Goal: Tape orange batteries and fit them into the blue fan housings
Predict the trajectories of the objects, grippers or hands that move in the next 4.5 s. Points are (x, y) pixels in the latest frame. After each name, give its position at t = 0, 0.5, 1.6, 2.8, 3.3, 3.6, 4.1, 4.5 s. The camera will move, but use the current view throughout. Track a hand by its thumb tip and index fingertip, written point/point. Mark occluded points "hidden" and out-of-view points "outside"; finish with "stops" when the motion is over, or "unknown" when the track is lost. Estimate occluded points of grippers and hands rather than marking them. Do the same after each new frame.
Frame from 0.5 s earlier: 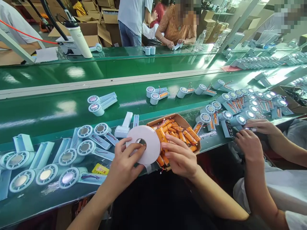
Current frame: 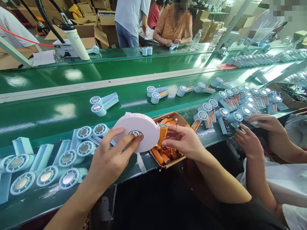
white tape roll: (137, 132) (142, 136) (163, 132) stops
orange battery: (163, 135) (235, 103) (158, 91) (150, 102) (154, 102) (156, 101) (159, 100) (164, 99)
blue fan housing: (156, 90) (156, 90) (141, 99) (148, 101) (152, 103) (155, 103) (156, 100) (158, 99)
left hand: (127, 144)/(140, 137) (150, 147)/(148, 136) (137, 104)/(138, 104) (150, 99)/(148, 97) (153, 98)/(151, 97) (155, 98)/(153, 96) (157, 97)/(155, 96) (160, 97)/(157, 95)
right hand: (162, 145)/(159, 129) (218, 109)/(219, 105) (154, 99)/(156, 92) (149, 102)/(151, 103) (148, 106)/(150, 103) (151, 105)/(152, 104) (158, 106)/(155, 102) (158, 106)/(159, 103)

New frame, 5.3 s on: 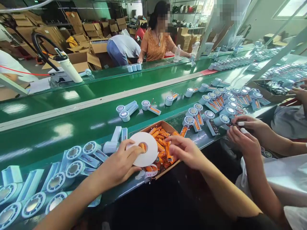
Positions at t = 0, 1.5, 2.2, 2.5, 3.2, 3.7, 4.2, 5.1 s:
white tape roll: (142, 149) (131, 156) (146, 144) (155, 144) stops
orange battery: hidden (149, 154) (213, 109) (187, 120) (142, 104) (129, 117) (129, 118) (128, 113)
blue fan housing: (129, 112) (129, 112) (129, 112) (143, 105) (124, 118) (126, 120) (129, 121) (130, 117)
left hand: (138, 163)/(147, 150) (123, 169)/(134, 160) (152, 164)/(147, 144) (149, 114)/(145, 110) (121, 125)/(126, 123) (124, 117)/(125, 118) (127, 115)/(128, 116) (136, 112)/(135, 111)
right hand: (166, 146)/(162, 142) (149, 156)/(146, 145) (212, 111)/(225, 106) (186, 126)/(197, 117) (138, 110)/(142, 97) (128, 118)/(125, 114) (127, 123)/(129, 118) (133, 121)/(135, 119)

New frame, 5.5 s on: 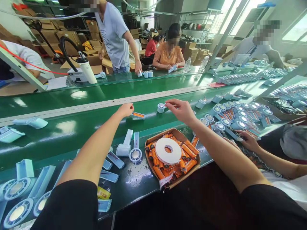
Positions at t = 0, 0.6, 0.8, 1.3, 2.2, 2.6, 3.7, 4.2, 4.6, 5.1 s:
white tape roll: (168, 150) (161, 143) (143, 140) (139, 157) (149, 152) (156, 157) (158, 154) stops
orange battery: (138, 115) (156, 112) stops
orange battery: hidden hidden hidden hidden (171, 154) (186, 140) (202, 122) (135, 117) stops
blue fan housing: (134, 114) (152, 111) stops
blue fan housing: (163, 107) (163, 107) (163, 107) (163, 107) (163, 107) (163, 107) (142, 111) (127, 121) (129, 122) (132, 117)
left hand: (138, 109)/(135, 109) (161, 161)/(165, 146) (138, 157)/(145, 146) (139, 171)/(140, 161) (143, 162)/(152, 155) (168, 167)/(161, 155) (132, 116)/(137, 116) (126, 120)/(127, 120) (129, 116)/(129, 118) (133, 116)/(133, 114)
right hand: (166, 105)/(162, 105) (191, 162)/(180, 157) (158, 216)/(169, 225) (163, 141)/(161, 141) (173, 156)/(167, 150) (197, 135)/(193, 130) (200, 123)/(205, 112) (134, 117)/(131, 115) (135, 122)/(133, 120) (137, 118)/(135, 117)

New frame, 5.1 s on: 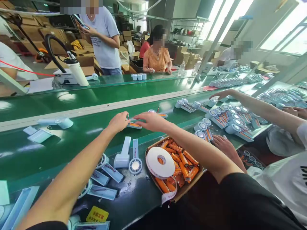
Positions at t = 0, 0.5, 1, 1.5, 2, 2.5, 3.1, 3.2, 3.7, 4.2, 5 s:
white tape roll: (160, 162) (159, 158) (136, 178) (144, 175) (152, 172) (156, 161) (165, 157) stops
orange battery: (135, 125) (156, 122) stops
orange battery: hidden hidden hidden (186, 170) (185, 167) (192, 155) (215, 152) (213, 155) (203, 143) (149, 121) hidden
blue fan housing: (130, 124) (150, 120) stops
blue fan housing: (135, 160) (135, 160) (135, 160) (135, 160) (135, 160) (135, 160) (135, 160) (137, 159) (135, 124) (137, 127) (140, 125)
left hand: (131, 121)/(131, 120) (161, 180)/(165, 162) (141, 196)/(140, 177) (137, 190)/(150, 178) (153, 184)/(161, 170) (161, 176)/(167, 162) (143, 162)/(138, 151) (140, 171)/(134, 158) (120, 129)/(131, 127) (133, 128)/(134, 130) (139, 120)/(141, 121)
right hand: (136, 124)/(134, 123) (190, 199)/(176, 185) (173, 175)/(167, 171) (181, 166)/(173, 158) (183, 172)/(181, 160) (188, 159)/(187, 146) (211, 155)/(218, 144) (210, 158)/(216, 148) (203, 148)/(207, 135) (147, 122)/(150, 117) (140, 130)/(141, 126)

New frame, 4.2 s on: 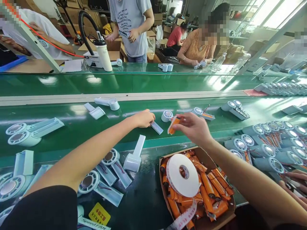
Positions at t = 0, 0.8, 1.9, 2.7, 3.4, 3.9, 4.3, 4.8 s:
white tape roll: (183, 174) (183, 174) (167, 176) (148, 184) (159, 188) (164, 189) (172, 201) (185, 181)
orange battery: (173, 125) hidden (204, 130) stops
orange battery: hidden hidden hidden hidden (207, 205) (203, 209) (225, 204) (277, 221)
blue fan housing: (153, 125) (158, 124) (196, 124) stops
left hand: (149, 125)/(150, 127) (158, 118)/(159, 119) (163, 203)/(177, 190) (144, 203)/(151, 197) (150, 203)/(161, 197) (153, 205)/(167, 201) (192, 229)/(181, 208) (138, 157)/(130, 155)
right hand: (171, 126)/(174, 120) (156, 129)/(158, 124) (204, 216)/(188, 189) (195, 205)/(189, 168) (202, 211)/(194, 189) (200, 227)/(186, 187) (221, 206)/(226, 182) (257, 212)/(279, 201)

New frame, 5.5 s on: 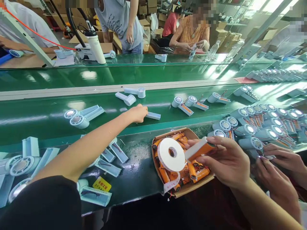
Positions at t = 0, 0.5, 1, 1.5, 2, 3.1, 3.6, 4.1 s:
white tape roll: (172, 154) (172, 154) (172, 154) (172, 154) (148, 142) (156, 160) (154, 156) (156, 153)
orange battery: (199, 149) (159, 111) (162, 114) (167, 117) stops
orange battery: hidden hidden hidden hidden hidden (194, 154) (181, 159) (191, 151)
blue fan housing: (148, 115) (152, 115) (153, 115) (161, 114) stops
left hand: (141, 119)/(144, 119) (150, 112)/(152, 113) (153, 109)/(154, 111) (168, 164)/(174, 149) (141, 156)/(148, 146) (147, 171)/(156, 165) (144, 165)/(157, 163) (157, 165)/(165, 155)
right hand: (197, 157)/(206, 141) (158, 114)/(154, 110) (153, 121)/(152, 118) (197, 141)/(191, 141) outside (188, 159)/(203, 157) (182, 172)/(179, 148) (188, 158)/(191, 143)

